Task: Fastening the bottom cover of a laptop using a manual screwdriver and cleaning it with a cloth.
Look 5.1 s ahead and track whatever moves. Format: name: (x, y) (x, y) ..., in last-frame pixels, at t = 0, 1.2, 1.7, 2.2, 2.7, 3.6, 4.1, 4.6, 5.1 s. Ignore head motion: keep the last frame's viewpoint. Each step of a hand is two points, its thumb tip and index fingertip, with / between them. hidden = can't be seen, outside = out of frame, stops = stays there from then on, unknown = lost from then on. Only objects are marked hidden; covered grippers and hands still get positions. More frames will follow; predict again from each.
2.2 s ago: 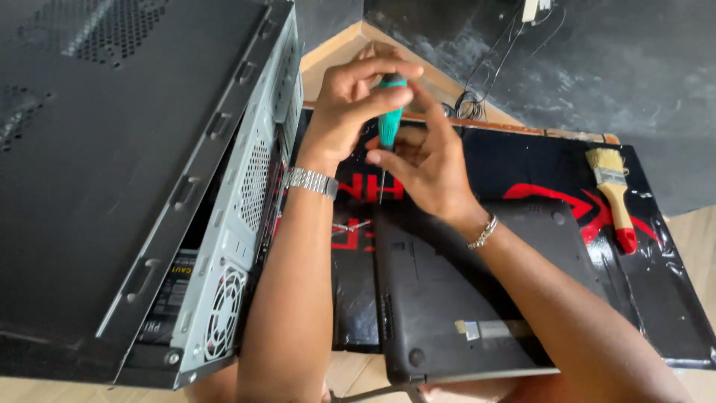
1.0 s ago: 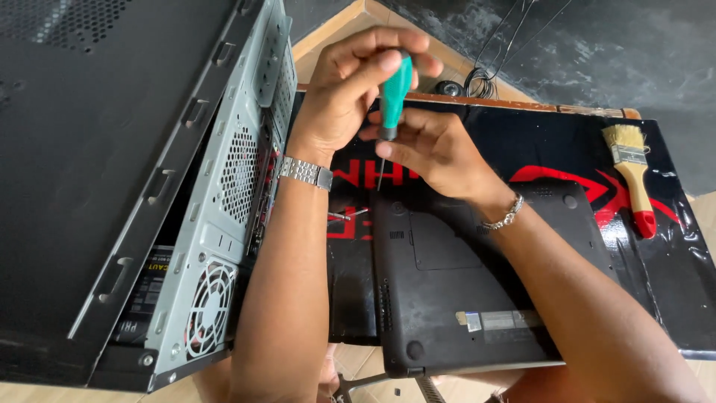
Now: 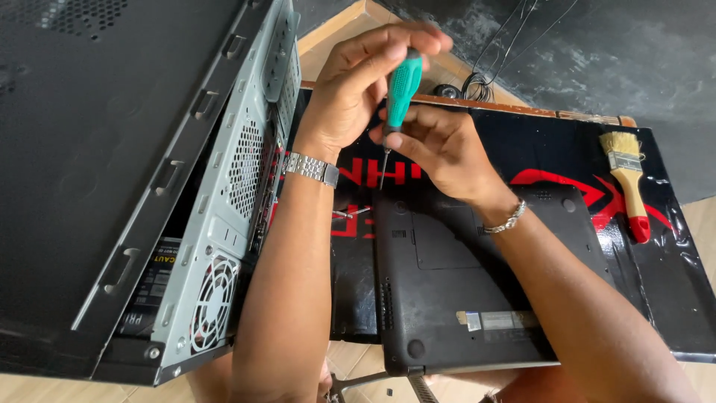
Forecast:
green-handled screwdriver: (394, 119) (478, 115) (498, 117) (480, 115) (481, 118) (479, 119) (481, 122) stops
left hand: (404, 49)/(434, 51) (469, 144)/(481, 90) (505, 124)/(503, 76) (502, 93)/(515, 33) (505, 72)/(524, 42) (507, 79)/(518, 37) (506, 71)/(527, 63) (521, 88)/(518, 63) (512, 88)/(526, 64)
right hand: (390, 140)/(381, 120) (459, 123)/(468, 111) (478, 128)/(488, 128) (479, 136)/(471, 100) (460, 148)/(452, 127) (451, 160)/(454, 124) (456, 156)/(455, 130) (455, 153)/(450, 138) (453, 162)/(454, 122)

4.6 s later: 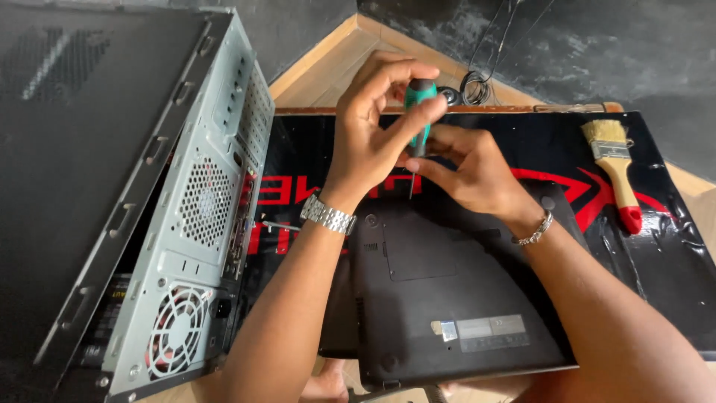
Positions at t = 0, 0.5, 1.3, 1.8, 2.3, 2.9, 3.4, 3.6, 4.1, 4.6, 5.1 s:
green-handled screwdriver: (417, 137) (419, 138) (401, 190) (371, 227) (348, 248) (351, 240) (359, 248) (359, 264) (359, 258) (379, 267) (475, 176)
left hand: (440, 100)/(436, 77) (431, 102)/(443, 77) (363, 97)/(401, 123) (379, 70)/(405, 78) (354, 252)/(367, 214) (358, 235)/(364, 214) (368, 253)/(370, 226) (393, 290)/(375, 233) (343, 277)/(382, 232) (363, 282)/(398, 241) (420, 370)/(391, 307)
right hand: (408, 165)/(403, 151) (408, 174)/(406, 135) (386, 235)/(382, 203) (360, 269)/(353, 247) (359, 278)/(345, 266) (355, 276)/(351, 252) (352, 291)/(351, 261) (361, 291)/(351, 276) (372, 277)/(351, 261) (378, 302)/(342, 260) (448, 207)/(444, 194)

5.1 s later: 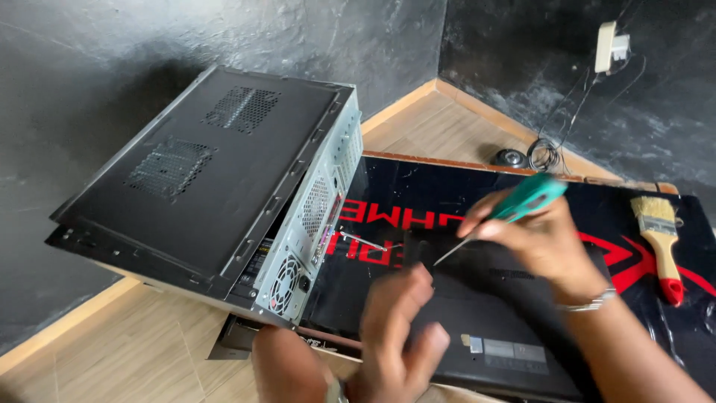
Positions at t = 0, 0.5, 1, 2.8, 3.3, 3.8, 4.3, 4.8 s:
green-handled screwdriver: (501, 215) outside outside outside outside outside (691, 369) (694, 381)
black laptop: (509, 313) (505, 314) (472, 323) (476, 315) stops
left hand: (441, 328)/(429, 285) outside/(547, 360) outside/(518, 379) outside outside outside (710, 382)/outside outside
right hand: (479, 233)/(478, 225) outside/(695, 370) outside unknown

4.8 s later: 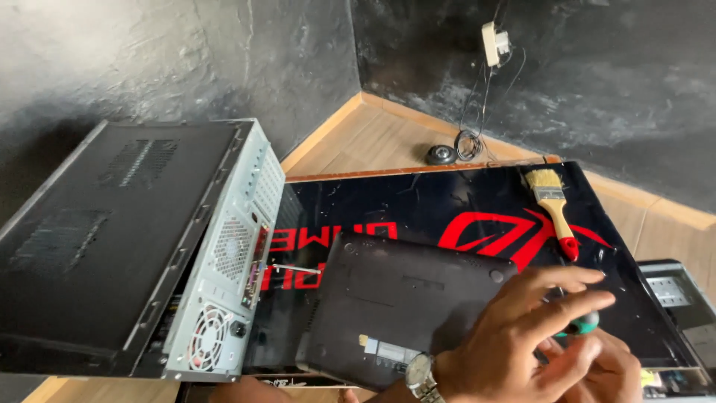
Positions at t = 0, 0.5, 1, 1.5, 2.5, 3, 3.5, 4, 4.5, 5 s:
green-handled screwdriver: (575, 326) (590, 332) (604, 337) outside (557, 365) (563, 359) (567, 354) (591, 373) (528, 247) (540, 256)
left hand: (591, 330)/(607, 293) (612, 326)/(617, 288) outside/(516, 363) outside/(504, 343) (560, 385)/(576, 343) (618, 400)/(621, 364) (602, 394)/(617, 344) (569, 384)/(570, 318) (405, 364)/(393, 329) (391, 390)/(358, 330)
right hand: (540, 340)/(553, 321) (582, 332)/(542, 341) (571, 351)/(632, 307) outside/(669, 369) unknown

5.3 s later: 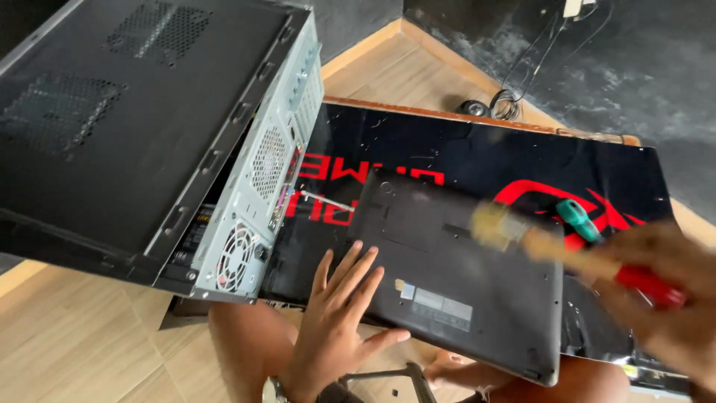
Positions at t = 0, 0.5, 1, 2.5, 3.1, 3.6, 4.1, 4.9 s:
wooden paintbrush with red tip: (573, 257) (444, 264) (396, 257) (402, 306) (562, 288) (403, 235) (444, 220) (577, 335)
left hand: (410, 333)/(385, 268) (383, 326)/(354, 252) (368, 320)/(340, 239) (373, 308)/(347, 226) (415, 330)/(373, 223) (414, 328)/(383, 222) (413, 323)/(387, 221) (414, 331)/(392, 222)
right hand: (594, 277)/(594, 256) (443, 285)/(436, 264) (393, 272)/(388, 257) (424, 329)/(415, 289) (546, 313)/(561, 330) (410, 240)/(395, 224) (447, 222)/(441, 209) (548, 330)/(537, 317)

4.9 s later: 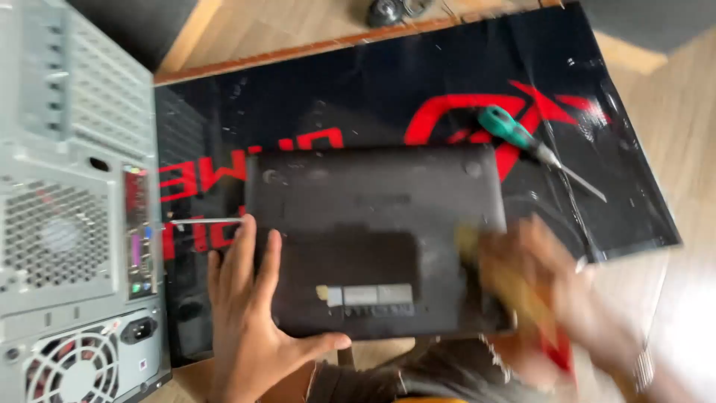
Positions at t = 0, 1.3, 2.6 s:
wooden paintbrush with red tip: (517, 293) (319, 345) (335, 235)
left hand: (350, 340)/(274, 231) (309, 348)/(223, 251) (288, 308)/(264, 258)
right hand: (493, 274)/(480, 263) (303, 344)/(273, 312) (323, 230)/(321, 224)

